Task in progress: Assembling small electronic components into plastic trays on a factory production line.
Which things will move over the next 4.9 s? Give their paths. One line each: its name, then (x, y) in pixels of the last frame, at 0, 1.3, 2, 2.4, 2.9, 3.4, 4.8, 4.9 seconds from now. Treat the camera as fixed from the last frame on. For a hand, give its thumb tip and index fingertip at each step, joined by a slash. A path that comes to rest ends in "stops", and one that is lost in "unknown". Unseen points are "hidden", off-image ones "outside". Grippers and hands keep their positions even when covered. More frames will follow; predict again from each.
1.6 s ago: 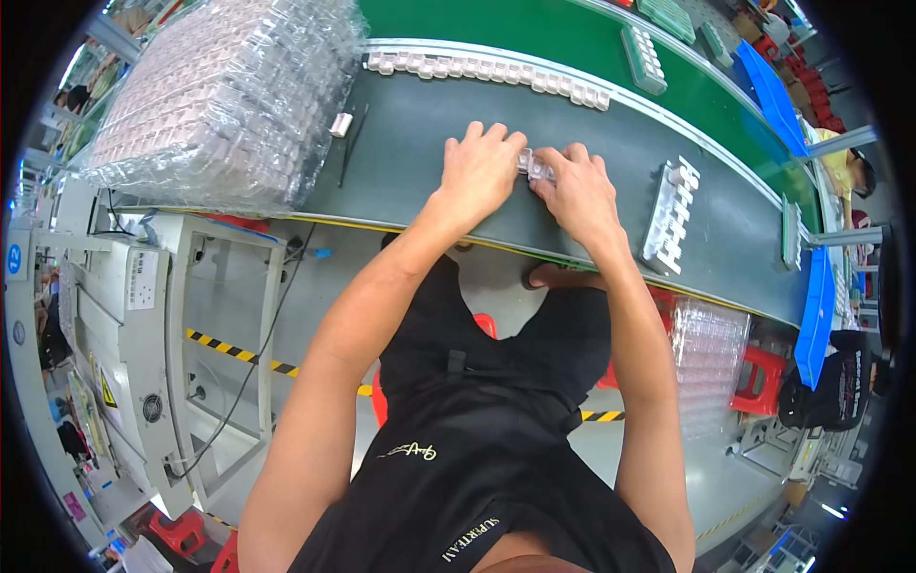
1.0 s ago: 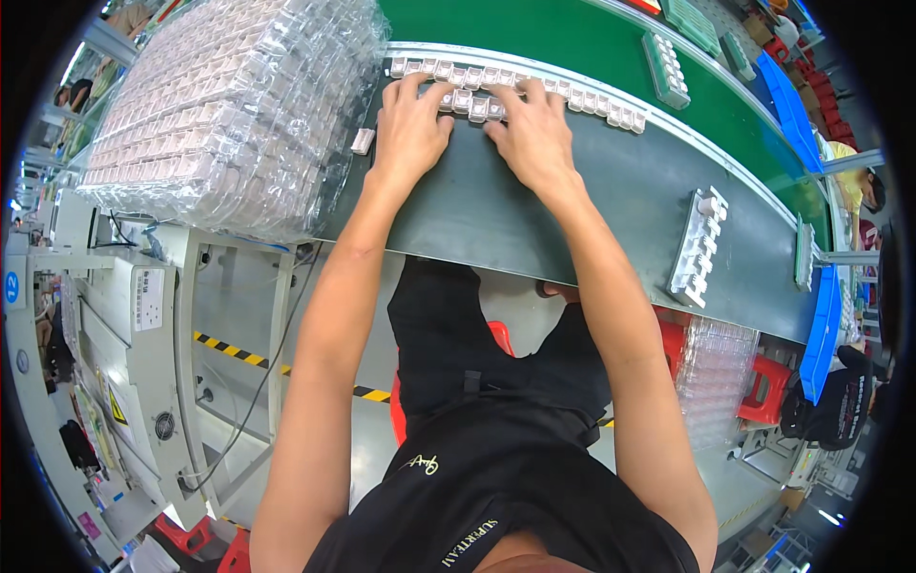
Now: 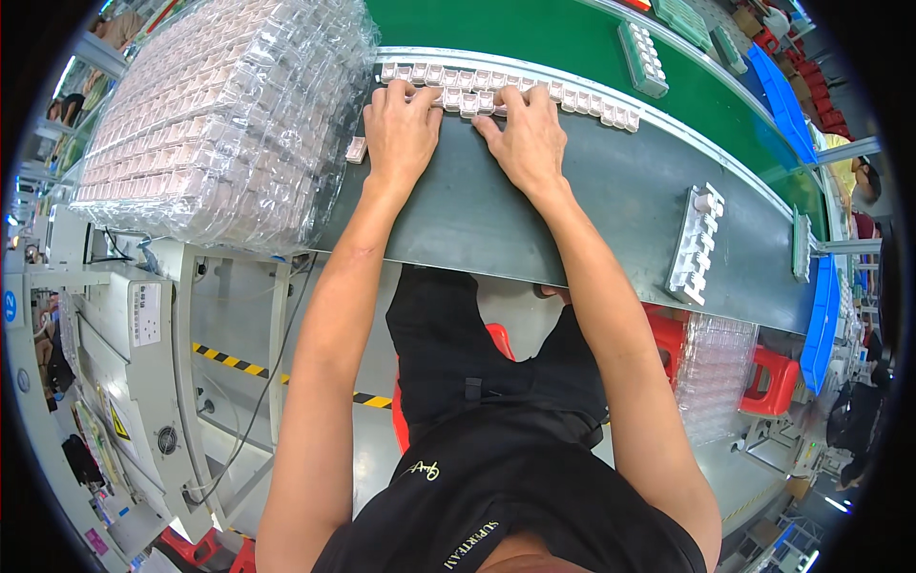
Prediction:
thin black tweezers: (335, 198) (404, 126) (310, 253) hidden hidden hidden hidden hidden
left hand: (433, 107)/(435, 94) (383, 139)/(378, 136) (310, 284)/(307, 279) (230, 274)/(224, 270) (175, 244)/(170, 249) (207, 251)/(199, 251) (342, 326)/(351, 319) (336, 318)/(346, 310)
right hand: (480, 122)/(499, 100) outside outside outside (636, 356)/(626, 316) (578, 312)/(578, 289) (423, 354)/(413, 341) (406, 364)/(395, 337)

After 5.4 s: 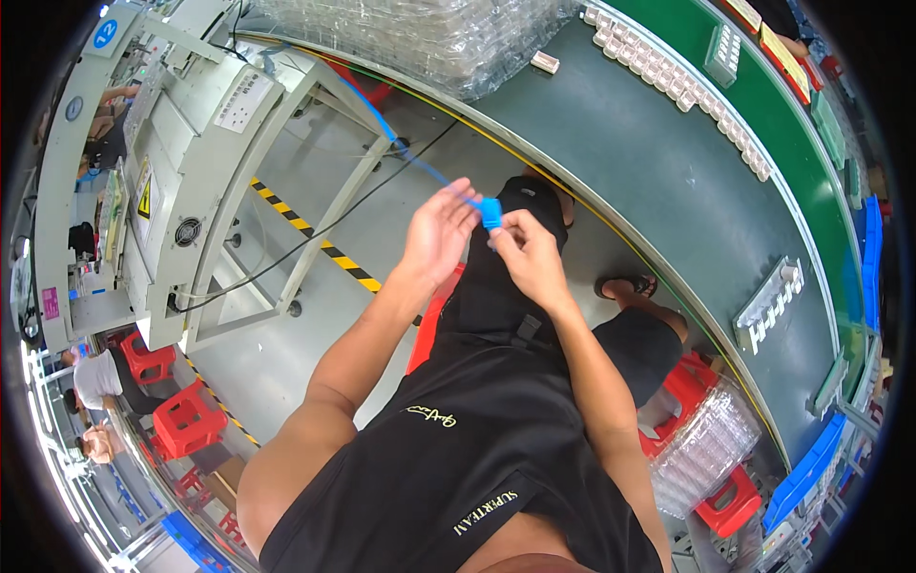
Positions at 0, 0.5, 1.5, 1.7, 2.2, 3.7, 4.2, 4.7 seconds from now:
silver metal fixture: (769, 304) (769, 304) (769, 304) (769, 304) (769, 304) (738, 264) (716, 256) (720, 262)
small pink plastic part: (789, 274) (789, 274) (789, 274) (789, 274) (789, 274) (789, 274) (732, 217) (705, 172)
small pink plastic part: hidden hidden (796, 284) (796, 284) (796, 284) (796, 284) (738, 231) (755, 243)
left hand: (447, 189)/(464, 182) (487, 233)/(498, 227) (500, 216)/(498, 175) (462, 182)/(467, 163) (459, 181)/(478, 180) (716, 210)/(732, 201) (733, 216)/(737, 205) (702, 162)/(707, 162)
right hand: (494, 231)/(499, 229) (509, 223)/(514, 214) (481, 248)/(489, 234) (460, 264)/(466, 249) (421, 297)/(420, 271) (711, 269)/(746, 253) (743, 228)/(741, 234) (758, 240)/(763, 239)

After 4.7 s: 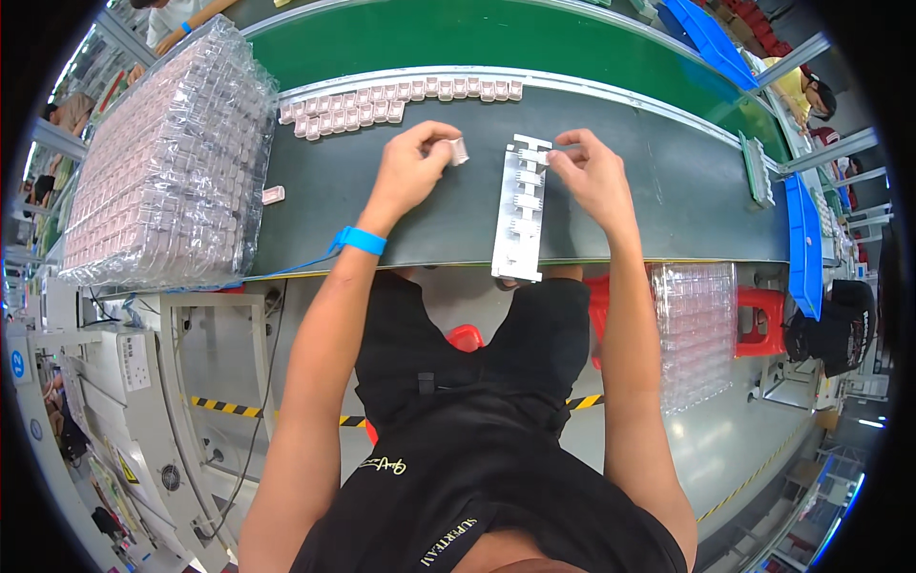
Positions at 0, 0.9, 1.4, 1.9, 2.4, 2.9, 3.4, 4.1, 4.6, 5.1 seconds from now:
silver metal fixture: (521, 209) (521, 209) (521, 209) (521, 209) (521, 209) (518, 206) (597, 201) (733, 177) (741, 170) (747, 164)
small pink plastic part: (457, 150) (421, 174) (426, 173) (431, 118) (418, 109) stops
small pink plastic part: (557, 156) (440, 163) (441, 169) (445, 117) (433, 107) stops
left hand: (447, 146)/(455, 139) (404, 150)/(410, 143) (382, 151)/(389, 138) (374, 153)/(383, 141) (381, 151)/(391, 143) (377, 153)/(384, 145) (355, 158)/(365, 149) (339, 170)/(346, 163) (373, 164)/(380, 160) (372, 169)/(378, 163)
right hand: (552, 154)/(560, 145) (446, 157)/(435, 145) (435, 185)/(415, 158) (437, 129)/(433, 110) (424, 117)/(422, 91) (503, 207)/(540, 152) (599, 210)/(612, 164) (732, 179)/(737, 172) unknown

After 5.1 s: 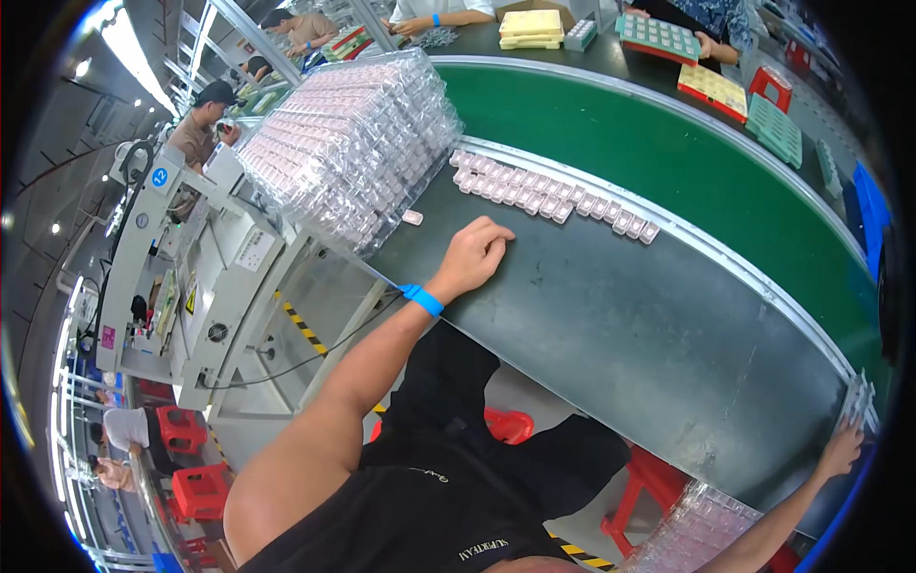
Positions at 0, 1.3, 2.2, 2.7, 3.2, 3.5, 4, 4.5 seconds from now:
silver metal fixture: (852, 411) (843, 430) stops
clear plastic tray: (701, 530) (701, 530) (701, 530) (701, 530) (701, 530) (701, 530) (701, 530) (686, 560)
left hand: (500, 240)/(509, 237) (519, 239)/(528, 239) (511, 237)/(520, 237) (515, 242)/(523, 241) (382, 278)/(401, 248) (165, 370)/(174, 381) (186, 434)/(202, 433) (503, 340)/(527, 338)

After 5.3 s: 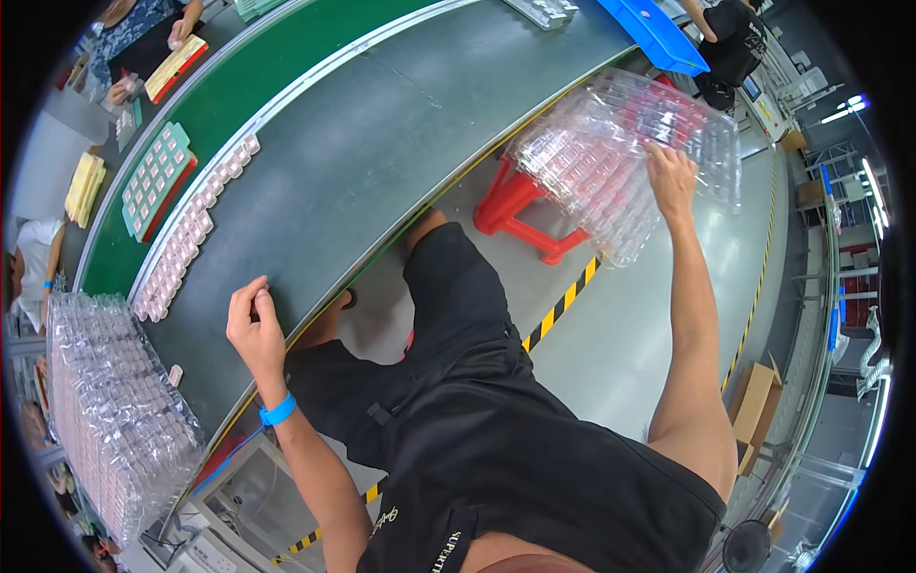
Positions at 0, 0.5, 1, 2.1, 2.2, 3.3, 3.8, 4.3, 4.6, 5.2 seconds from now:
clear plastic tray: (666, 136) (680, 132) outside (155, 304) (165, 287) (411, 195) (421, 183) (381, 173) (225, 218) (76, 437)
left hand: (258, 292)/(261, 280) (269, 285)/(271, 276) (273, 321)/(248, 284) (210, 404)/(158, 353) (230, 396)/(173, 343) (319, 369)/(317, 333) (332, 357)/(345, 331) (327, 380)/(318, 357) (217, 530)/(184, 448) (107, 542)/(112, 547)
right hand: (650, 160)/(647, 144) (745, 191)/(749, 175) (784, 134)/(796, 95) (381, 174)/(403, 92) (410, 161)/(431, 91) (608, 155)/(596, 122) (603, 164)/(595, 134) (600, 152)/(603, 123) (518, 95)/(511, 61) (59, 333)/(55, 311)

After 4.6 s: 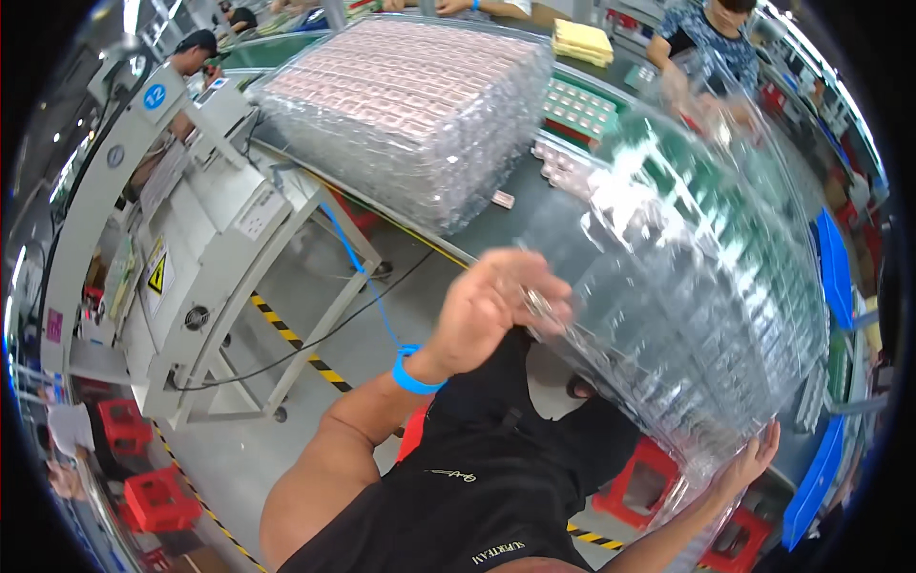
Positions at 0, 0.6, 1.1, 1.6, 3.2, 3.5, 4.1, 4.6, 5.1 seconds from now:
clear plastic tray: (684, 272) (418, 56) (384, 70) (407, 61) stops
left hand: (484, 304)/(537, 255) (277, 64)/(261, 70) (296, 91)/(287, 79) (322, 111)/(308, 93) (540, 284)/(557, 274) (551, 291)/(568, 282) (591, 282)/(600, 276) stops
right hand: (756, 437)/(775, 421) (582, 80)/(585, 69) (439, 86)/(443, 69) (463, 94)/(470, 92) (542, 498)/(534, 493) (577, 464)/(571, 457) (641, 435)/(639, 429) (698, 291)/(711, 268) (688, 263)/(696, 249)

